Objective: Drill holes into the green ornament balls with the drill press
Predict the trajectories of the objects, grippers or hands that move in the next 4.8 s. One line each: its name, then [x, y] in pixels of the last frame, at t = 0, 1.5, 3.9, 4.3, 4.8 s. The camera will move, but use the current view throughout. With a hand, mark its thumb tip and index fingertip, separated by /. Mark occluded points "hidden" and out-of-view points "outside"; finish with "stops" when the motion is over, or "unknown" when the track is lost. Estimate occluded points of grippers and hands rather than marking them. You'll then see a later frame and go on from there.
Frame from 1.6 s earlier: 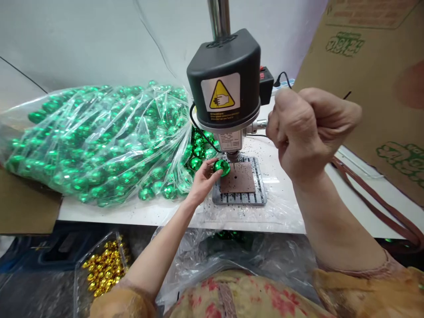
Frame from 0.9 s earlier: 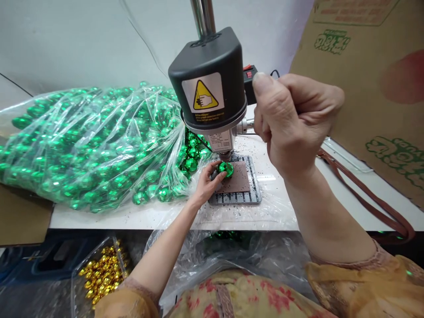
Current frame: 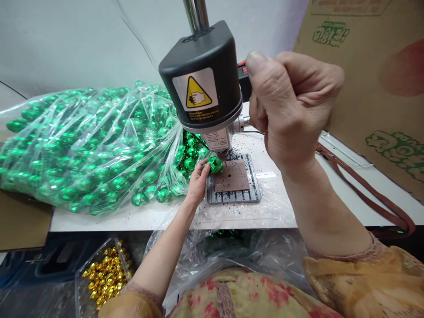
green faceted ornament ball: [215, 165] [230, 172] [218, 175] stops
drill press lever with red knob: [258, 110] [257, 126] [259, 113] stops
left hand: [210, 163]/[211, 158] [234, 177]/[227, 164] unknown

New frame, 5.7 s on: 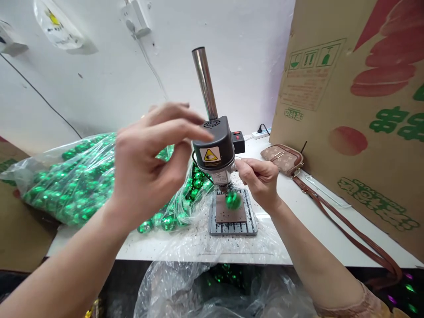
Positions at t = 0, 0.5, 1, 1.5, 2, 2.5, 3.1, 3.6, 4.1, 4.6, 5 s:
green faceted ornament ball: [233, 201] [233, 201] [233, 201] [224, 200] [221, 200] [206, 208] [184, 219] [178, 224] [180, 225] [182, 229] [182, 230]
drill press lever with red knob: [243, 168] [243, 168] [242, 167] [243, 168] [241, 158] [242, 152] stops
left hand: [186, 137]/[217, 145] [163, 203]/[172, 205] [224, 212]/[215, 193] [232, 207]/[226, 195] [232, 207]/[225, 195] [224, 219]/[215, 206] [216, 232]/[209, 218] [214, 237]/[203, 223] [215, 239]/[206, 226] [218, 245]/[201, 239] [219, 246]/[202, 239]
right hand: [236, 162]/[249, 184] [237, 162]/[249, 184] [238, 161]/[249, 184] [238, 161]/[248, 184] [230, 131]/[243, 153] [233, 124]/[241, 141] [231, 127]/[240, 140] [236, 122]/[242, 140] [238, 122]/[241, 141] [240, 122]/[242, 140] [235, 124]/[242, 140]

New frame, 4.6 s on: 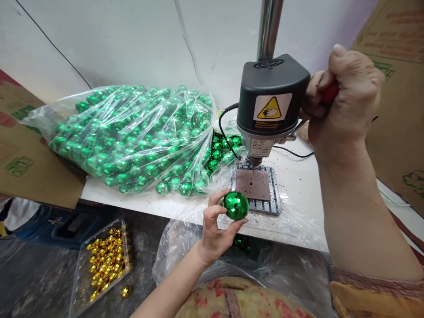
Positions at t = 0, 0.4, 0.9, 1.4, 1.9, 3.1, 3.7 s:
green faceted ornament ball: hidden hidden hidden hidden hidden [217, 159] [237, 178]
left hand: [244, 219]/[227, 211] [245, 221]/[230, 212] [242, 218]/[235, 206] [239, 211]/[221, 189] [244, 216]/[232, 194] [220, 165]/[220, 155] [236, 169]/[236, 169]
right hand: [332, 49]/[327, 85] [337, 44]/[327, 85] [335, 47]/[326, 86] [338, 43]/[328, 84] [339, 42]/[329, 84] [359, 23]/[327, 84] [347, 33]/[330, 84]

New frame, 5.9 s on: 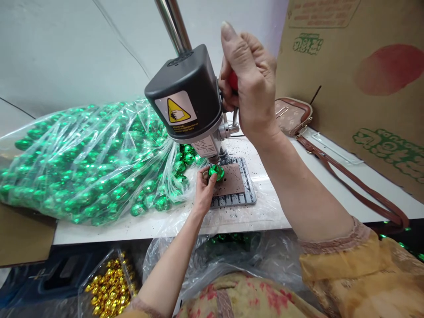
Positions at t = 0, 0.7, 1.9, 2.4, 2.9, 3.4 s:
green faceted ornament ball: [216, 173] [224, 176] stops
drill press lever with red knob: [235, 99] [234, 98] [232, 138] [233, 142] [231, 135] [226, 98]
left hand: [216, 172]/[210, 167] [229, 181]/[221, 168] stops

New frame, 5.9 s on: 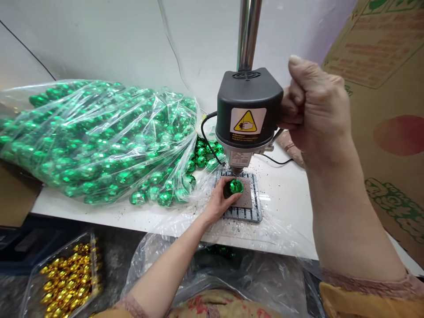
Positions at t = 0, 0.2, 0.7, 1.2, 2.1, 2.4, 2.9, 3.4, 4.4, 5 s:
green faceted ornament ball: [235, 186] [235, 187] [235, 187] [236, 187] [236, 187] [236, 187] [235, 187] [236, 229] hidden hidden
green faceted ornament ball: hidden hidden hidden hidden hidden hidden hidden hidden [199, 157] [220, 182]
drill press lever with red knob: [285, 124] [285, 125] [281, 145] [279, 154] [278, 159] [277, 161] [279, 154] [281, 144] [281, 143] [286, 145]
left hand: [241, 193]/[235, 180] [240, 193]/[235, 180] [241, 193]/[235, 180] [241, 193]/[235, 181] [241, 193]/[235, 180] [241, 193]/[235, 181] [241, 193]/[235, 181] [242, 241]/[245, 226] [203, 159]/[205, 154] [224, 182]/[219, 174]
right hand: [286, 42]/[302, 99] [289, 59]/[306, 111] [294, 109]/[297, 156] [291, 144]/[304, 181] [277, 167]/[302, 191] [275, 173]/[298, 194] unknown

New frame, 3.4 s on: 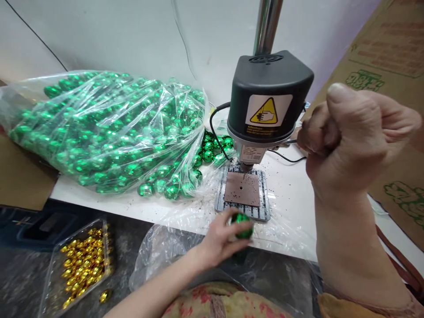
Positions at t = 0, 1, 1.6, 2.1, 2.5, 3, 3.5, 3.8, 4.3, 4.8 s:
green faceted ornament ball: hidden [206, 151] [227, 177] [237, 180] [241, 183] stops
drill press lever with red knob: [305, 138] [306, 137] [312, 140] [316, 139] [318, 139] [313, 145] [306, 152] [302, 154] [298, 157] [306, 146]
left hand: [249, 239]/[252, 224] [210, 154]/[212, 148] [231, 177]/[227, 170] [241, 185]/[236, 172] [245, 189]/[242, 174] stops
right hand: [330, 92]/[330, 142] [329, 95]/[323, 146] [334, 94]/[329, 147] [335, 94]/[327, 149] [342, 93]/[331, 149] [323, 119]/[326, 167] [317, 148]/[319, 185] [308, 156]/[319, 188] [294, 170]/[315, 194] [314, 134]/[320, 174]

